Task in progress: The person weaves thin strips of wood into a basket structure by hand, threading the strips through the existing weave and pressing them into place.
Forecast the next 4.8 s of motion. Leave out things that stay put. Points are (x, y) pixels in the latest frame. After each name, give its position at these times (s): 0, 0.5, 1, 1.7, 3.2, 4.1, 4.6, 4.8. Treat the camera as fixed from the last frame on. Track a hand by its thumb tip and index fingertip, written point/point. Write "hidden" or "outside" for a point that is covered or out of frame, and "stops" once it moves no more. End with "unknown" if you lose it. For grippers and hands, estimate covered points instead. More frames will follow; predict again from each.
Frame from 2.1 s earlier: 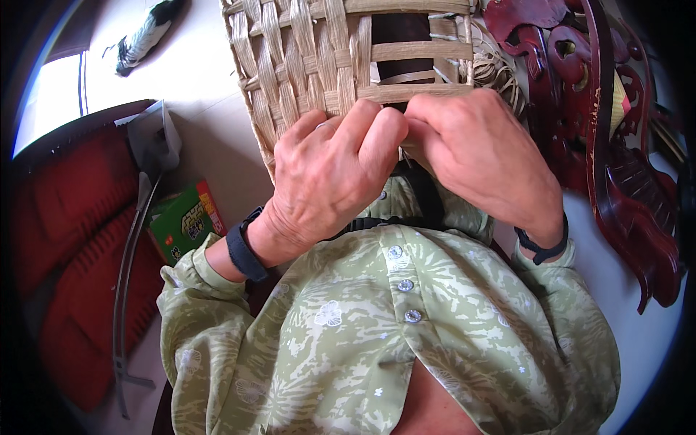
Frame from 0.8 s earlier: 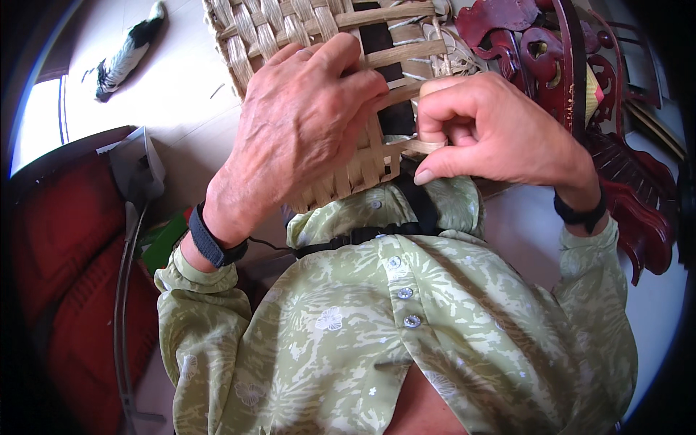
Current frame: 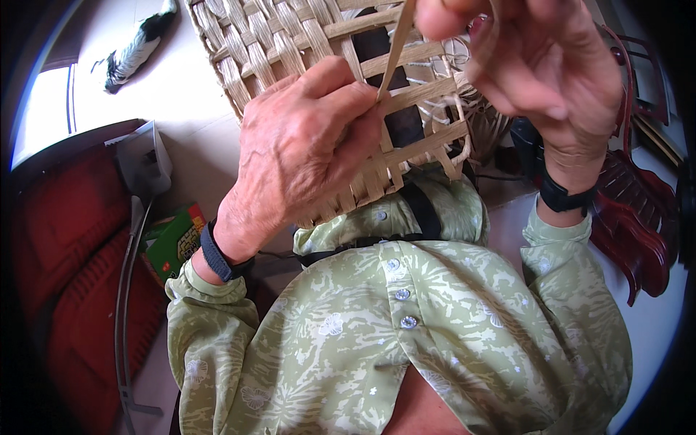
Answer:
partly woven basket: (337, 92) (332, 76) (338, 80) (336, 86) (337, 88) (355, 92) (339, 65) (339, 60)
thin tan weaving strip: (400, 38) (461, 52) (454, 38) (444, 98) (388, 167) (411, 147) stops
left hand: (364, 114)/(365, 106) (366, 101)/(364, 95) (360, 87)/(358, 68) (363, 81)/(358, 65) (356, 140)/(373, 125) (372, 95)/(374, 79) (379, 94)/(383, 69) (396, 104)/(396, 78)
right hand: outside (396, 53)/(386, 47) (407, 75)/(401, 54) (412, 83)/(392, 72) (398, 104)/(400, 88) (417, 100)/(413, 96) (385, 94)/(391, 99) (386, 95)/(388, 95)

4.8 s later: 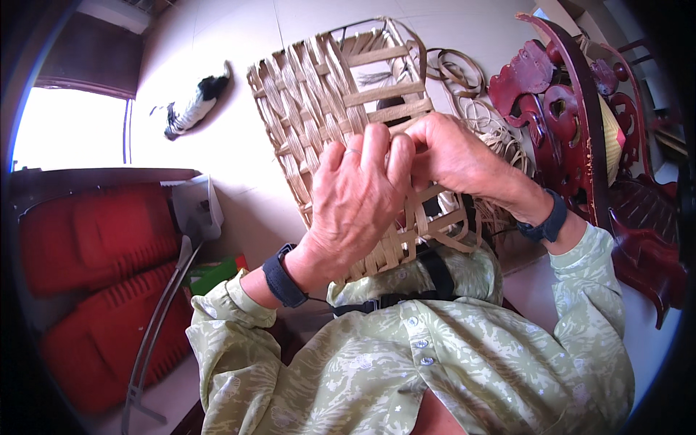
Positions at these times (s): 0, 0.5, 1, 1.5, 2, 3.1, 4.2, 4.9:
partly woven basket: (357, 141) (346, 134) (346, 152) (351, 126) (360, 141) (385, 160) (420, 161) (451, 178)
thin tan weaving strip: (416, 209) (398, 192) (396, 237) (415, 208) (434, 175) hidden (411, 207) (378, 256)
left hand: (400, 173)/(395, 153) (387, 194)/(395, 157) (295, 22)/(302, 44) (310, 5)/(304, 12) (301, 41)/(287, 43) (293, 198)/(310, 199) (387, 209)/(371, 201) (436, 194)/(429, 210)
right hand: (392, 166)/(398, 166) (393, 160)/(400, 162) (391, 197)/(399, 195) (415, 156)/(418, 153) (432, 157)/(432, 172) (418, 150)/(424, 167) (345, 274)/(340, 262) (458, 225)/(470, 210)

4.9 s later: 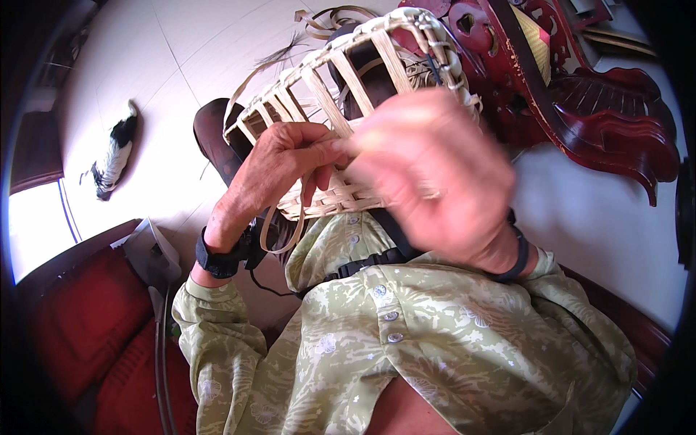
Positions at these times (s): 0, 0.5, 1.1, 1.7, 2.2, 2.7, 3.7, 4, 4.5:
partly woven basket: (353, 120) (360, 124) (335, 126) (347, 128) (349, 132) (349, 130) (359, 132) (360, 126) (363, 123)
thin tan weaving strip: (294, 234) (290, 149) (273, 159) (235, 215) (212, 101) (235, 211) (318, 216) (313, 205) (315, 204)
left hand: (341, 143)/(343, 163) (286, 161)/(294, 171) (250, 185)/(257, 176) (204, 178)/(220, 156) (218, 153)/(262, 147) (183, 189)/(153, 133) (326, 130)/(316, 124) (315, 126)/(310, 125) (320, 125)/(311, 126)
right hand: (359, 163)/(366, 139) (463, 109)/(468, 83) (354, 124)/(331, 93) (351, 146)/(355, 134) (348, 134)/(356, 126) (349, 127)/(353, 123) (355, 134)/(358, 127) (361, 136)/(357, 123) (353, 188)/(343, 173)

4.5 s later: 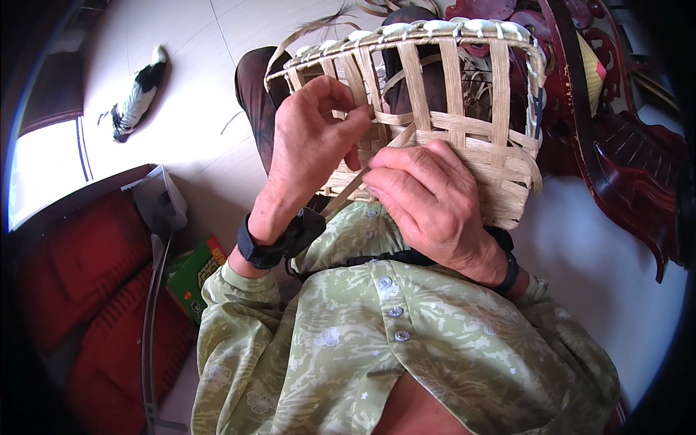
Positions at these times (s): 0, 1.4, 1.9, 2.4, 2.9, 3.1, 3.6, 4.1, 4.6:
thin tan weaving strip: (343, 196) (254, 174) (255, 170) (312, 181) (322, 153) (331, 140) (332, 137) (333, 131) (337, 145)
left hand: (364, 112)/(353, 109) (357, 105)/(348, 107) (359, 102)/(351, 106) (351, 106)/(352, 101) (346, 108)/(361, 93) (344, 113)/(365, 100) (336, 112)/(356, 101) (343, 116)/(359, 101) (339, 120)/(345, 111)
right hand: (387, 188)/(380, 173) (379, 155)/(368, 112) (376, 167)/(374, 102) (362, 170)/(374, 104) (354, 165)/(370, 110) (353, 173)/(370, 117) (352, 165)/(367, 107) (348, 162)/(367, 106) (363, 172)/(361, 121)

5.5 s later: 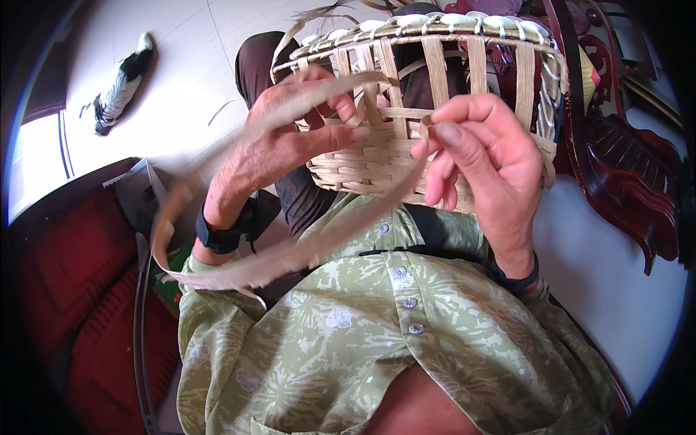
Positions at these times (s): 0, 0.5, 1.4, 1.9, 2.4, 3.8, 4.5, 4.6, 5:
partly woven basket: (422, 114) (428, 120) (416, 119) (431, 122) (440, 127) (433, 124) (433, 124) stops
thin tan weaving strip: (174, 245) (210, 93) (260, 166) (276, 206) (230, 176) (272, 234) (331, 232) (296, 212) (293, 217)
left hand: (355, 141)/(350, 118) (345, 108)/(352, 111) (229, 202)/(257, 197) (255, 256)/(272, 253) (176, 219)/(197, 235) (243, 279)/(247, 277) (329, 131)/(326, 121) (328, 127)/(329, 119) (342, 130)/(347, 119)
right hand: (443, 126)/(432, 119) (396, 170)/(397, 164) (361, 187)/(360, 134) (337, 136)/(312, 157) (361, 146)/(340, 147) (360, 174)/(344, 143) (329, 292)/(333, 269) (321, 248)/(320, 215) (367, 139)/(355, 108)

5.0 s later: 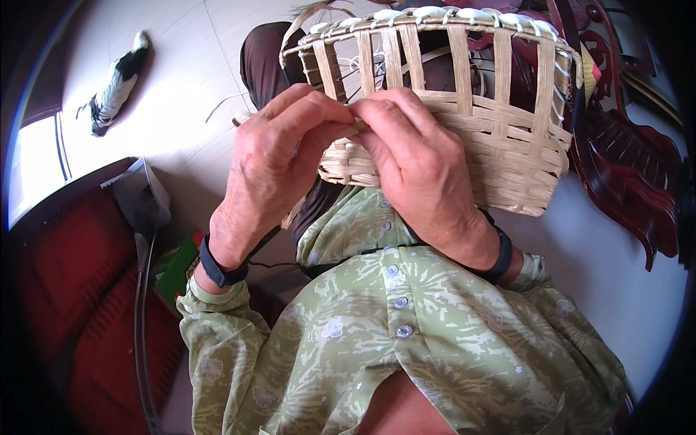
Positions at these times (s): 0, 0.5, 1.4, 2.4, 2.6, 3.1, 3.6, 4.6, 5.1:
thin tan weaving strip: (291, 215) (307, 185) (308, 182) (286, 215) (287, 215) (280, 217) (317, 232) (282, 209) (306, 213)
left hand: (341, 124)/(346, 113) (347, 101)/(344, 93) (369, 89)/(366, 95) (305, 112)/(301, 115) (299, 101)/(296, 105) (301, 100)/(297, 106) (306, 104)/(300, 109) (301, 94)/(297, 96) (301, 92)/(298, 94)
right hand: (367, 133)/(354, 102) (376, 138)/(377, 130) (357, 158)/(359, 148) (353, 182)/(354, 171) (350, 179)/(350, 166) (345, 159)/(340, 154) (330, 281)/(328, 275) (381, 136)/(360, 113) (300, 273)/(304, 269)

